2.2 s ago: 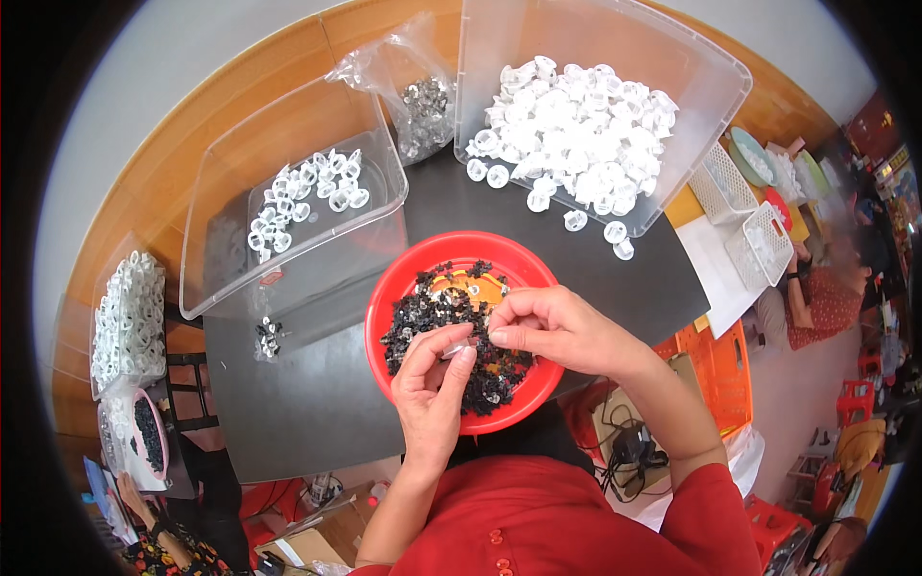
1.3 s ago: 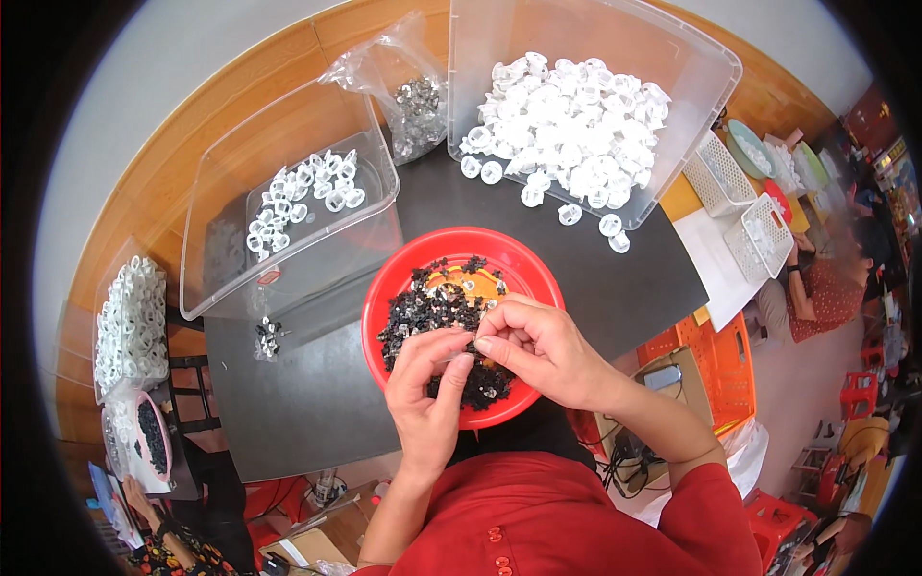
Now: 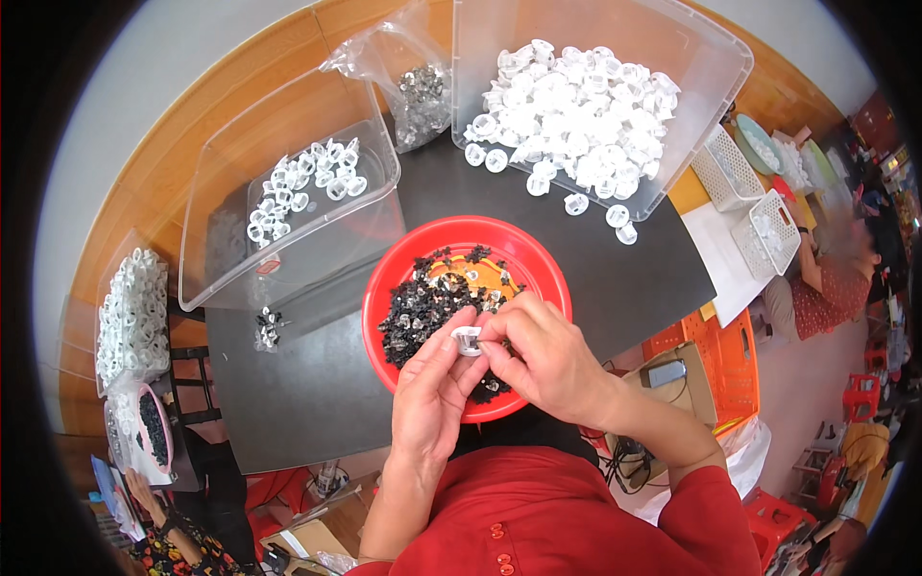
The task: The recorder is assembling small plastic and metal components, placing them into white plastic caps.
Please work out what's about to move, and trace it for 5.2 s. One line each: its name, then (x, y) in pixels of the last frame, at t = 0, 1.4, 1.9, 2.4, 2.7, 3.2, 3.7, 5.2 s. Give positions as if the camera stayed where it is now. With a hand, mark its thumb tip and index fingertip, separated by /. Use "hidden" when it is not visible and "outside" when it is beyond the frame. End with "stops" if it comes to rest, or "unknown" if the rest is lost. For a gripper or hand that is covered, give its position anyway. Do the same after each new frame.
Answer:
white plastic cap: (576, 204) (576, 204) (576, 204) (576, 204) (572, 201) (520, 270) (451, 324) (452, 343)
left hand: (448, 337)/(466, 310) (451, 357)/(452, 328) (265, 180)/(336, 159) (450, 335)/(455, 326) (448, 340)/(454, 333) (458, 339)/(455, 305) (427, 325)/(442, 299) (464, 329)/(470, 329)
right hand: (492, 348)/(496, 334) (474, 366)/(472, 348) (554, 246)/(555, 243) (525, 260)/(518, 256) (575, 203)/(574, 196) (540, 254)/(531, 247) (528, 244)/(526, 238) (489, 325)/(494, 320)

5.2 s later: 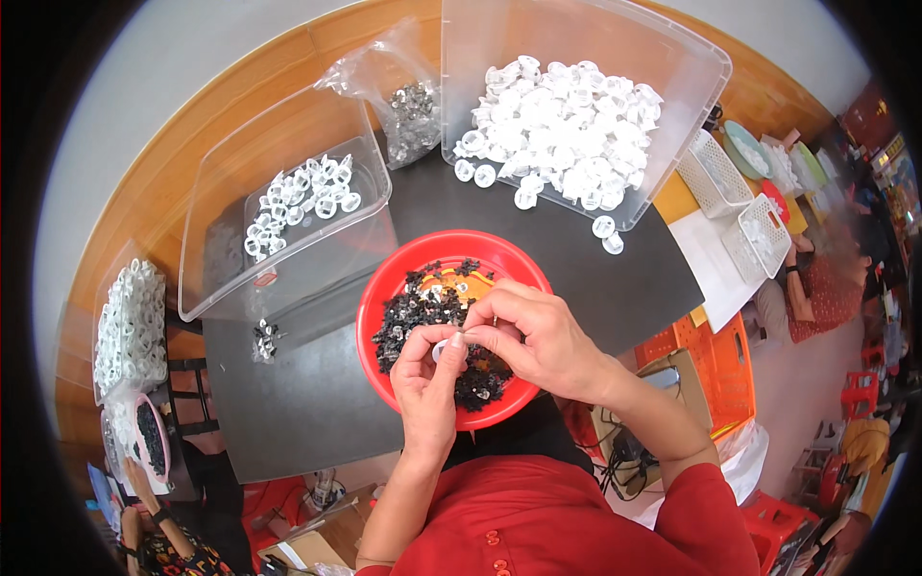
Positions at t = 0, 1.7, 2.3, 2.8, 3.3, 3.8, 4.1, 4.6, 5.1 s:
white plastic cap: (444, 351) (467, 372) (466, 341) (468, 340) (447, 340) (443, 342) (443, 345) (433, 343) (422, 341)
small metal clip: (462, 333) (471, 369) (470, 340) (473, 339) hidden hidden hidden hidden hidden
left hand: (456, 338)/(462, 339) (425, 309)/(491, 368) (463, 350)/(459, 316) (461, 346)/(459, 316) (437, 344)/(442, 310) (436, 345)/(445, 317) (465, 346)/(459, 327) (452, 335)/(451, 325) (440, 330)/(441, 328)
right hand: (479, 334)/(484, 329) (487, 372)/(484, 363) (486, 332)/(479, 327) (485, 333)/(480, 326) (503, 297)/(499, 294) (500, 273)/(497, 273) (493, 275)/(496, 273) (469, 324)/(466, 330) (471, 335)/(475, 325)

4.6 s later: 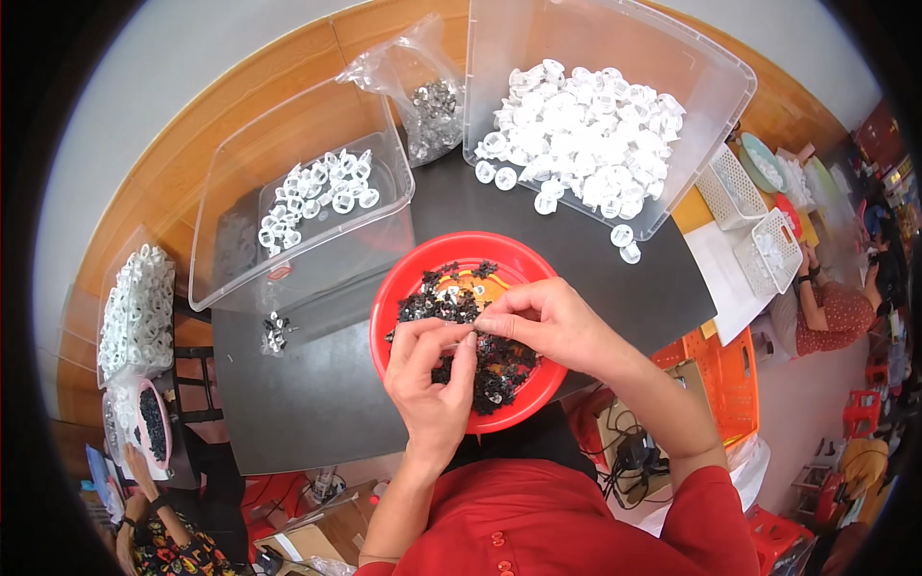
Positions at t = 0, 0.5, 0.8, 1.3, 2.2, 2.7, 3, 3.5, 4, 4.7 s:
white plastic cap: (447, 346) (436, 343) (450, 347) (472, 352) (472, 339) (459, 336) (465, 336) (277, 150) hidden hidden
white plastic cap: (545, 203) (545, 203) (545, 203) (545, 203) (545, 203) (545, 203) (545, 203) (545, 203) (534, 223) (470, 328)
left hand: (466, 338)/(466, 329) (454, 333)/(455, 331) (456, 335)/(461, 334) (455, 338)/(470, 327) (454, 349)/(459, 318) (456, 352)/(453, 320) (459, 346)/(461, 319) (219, 200)/(303, 166) (423, 312)/(445, 294) (474, 347)/(465, 305)
right hand: (484, 328)/(480, 333) (486, 339)/(490, 330) (491, 344)/(492, 332) (489, 336)/(491, 327) (489, 355)/(495, 348) (475, 352)/(478, 341) (479, 351)/(482, 340) (564, 224)/(571, 209) (544, 217)/(543, 212) (480, 322)/(473, 311)

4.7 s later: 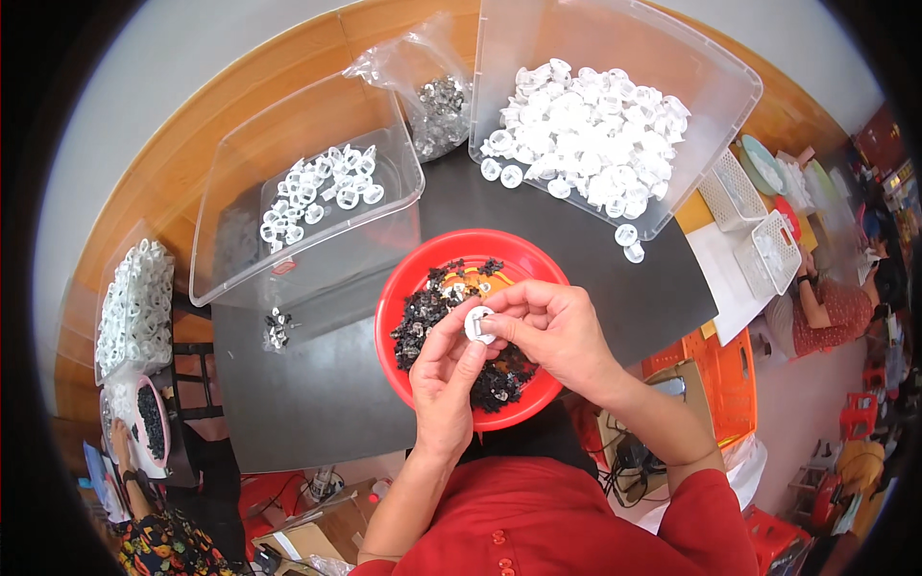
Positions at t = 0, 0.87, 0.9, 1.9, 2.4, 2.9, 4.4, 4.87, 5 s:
white plastic cap: (480, 324) (453, 333) (453, 333) (461, 350) (483, 337) (495, 335) (481, 335) (467, 336) (470, 340)
left hand: (483, 344)/(473, 302) (447, 342)/(439, 305) (448, 342)/(440, 305) (476, 339)/(472, 331) (463, 335)/(473, 312) (475, 340)/(475, 317) (463, 343)/(462, 314) (454, 344)/(450, 314) (459, 345)/(458, 319)
right hand: (490, 318)/(482, 308) (524, 296)/(522, 297) (521, 298)/(520, 298) (494, 327)/(493, 330) (511, 325)/(513, 322) (509, 344)/(510, 338) (497, 338)/(497, 334) (550, 292)/(548, 290) (542, 295)/(537, 296)

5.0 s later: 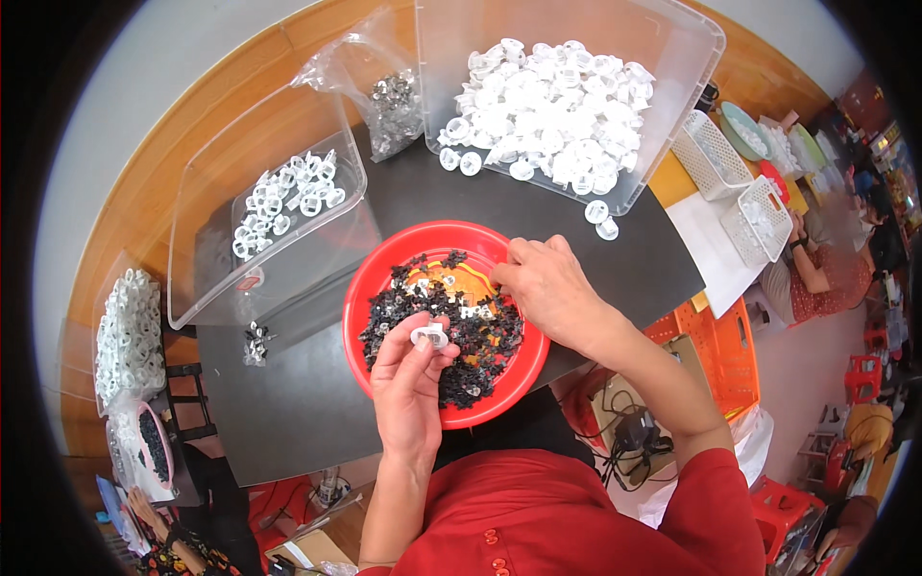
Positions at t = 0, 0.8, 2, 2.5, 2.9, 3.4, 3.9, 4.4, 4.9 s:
white plastic cap: (429, 337) hidden (462, 329) (454, 338) (453, 344) (203, 152) hidden hidden hidden
white plastic cap: (606, 229) (606, 229) (606, 229) (606, 229) (606, 229) (606, 229) (571, 268) (526, 315) (485, 351)
left hand: (423, 343)/(421, 316) (454, 340)/(450, 327) (445, 340)/(449, 306) (450, 354)/(446, 317) (447, 356)/(445, 324) (203, 199)/(256, 164) (422, 361)/(423, 343) (463, 360)/(463, 333) (481, 368)/(478, 324)
right hand: (510, 283)/(506, 284) (474, 328)/(478, 327) (483, 336)/(489, 324) (470, 354)/(472, 342) (472, 361)/(471, 349) (612, 229)/(621, 205) (616, 223)/(618, 210) (538, 297)/(521, 274) (494, 325)/(469, 310)

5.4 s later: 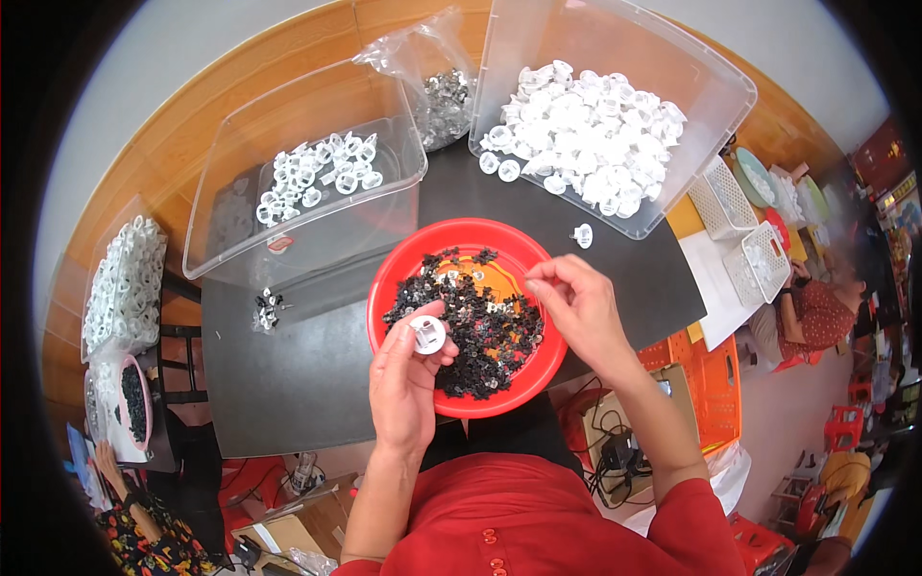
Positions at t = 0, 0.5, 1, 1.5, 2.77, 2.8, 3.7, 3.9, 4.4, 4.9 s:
white plastic cap: (426, 334) (429, 344) (437, 343) (431, 349) (462, 337) (464, 336) (463, 336) (462, 337) (464, 328) (455, 329)
left hand: (406, 327)/(437, 305) (406, 327)/(440, 318) (453, 326)/(463, 327) (448, 332)/(446, 334) (450, 339)/(453, 319) (450, 339)/(453, 317) (459, 342)/(457, 315) (461, 342)/(456, 317) (458, 337)/(457, 305) (450, 338)/(450, 307)
right hand: (537, 284)/(534, 278) (486, 272)/(487, 263) (480, 321)/(479, 317) (479, 322)/(482, 316) (482, 340)/(481, 328) (478, 340)/(477, 328) (480, 333)/(473, 324) (480, 331)/(474, 325) (482, 324)/(475, 318) (474, 330)/(471, 324)

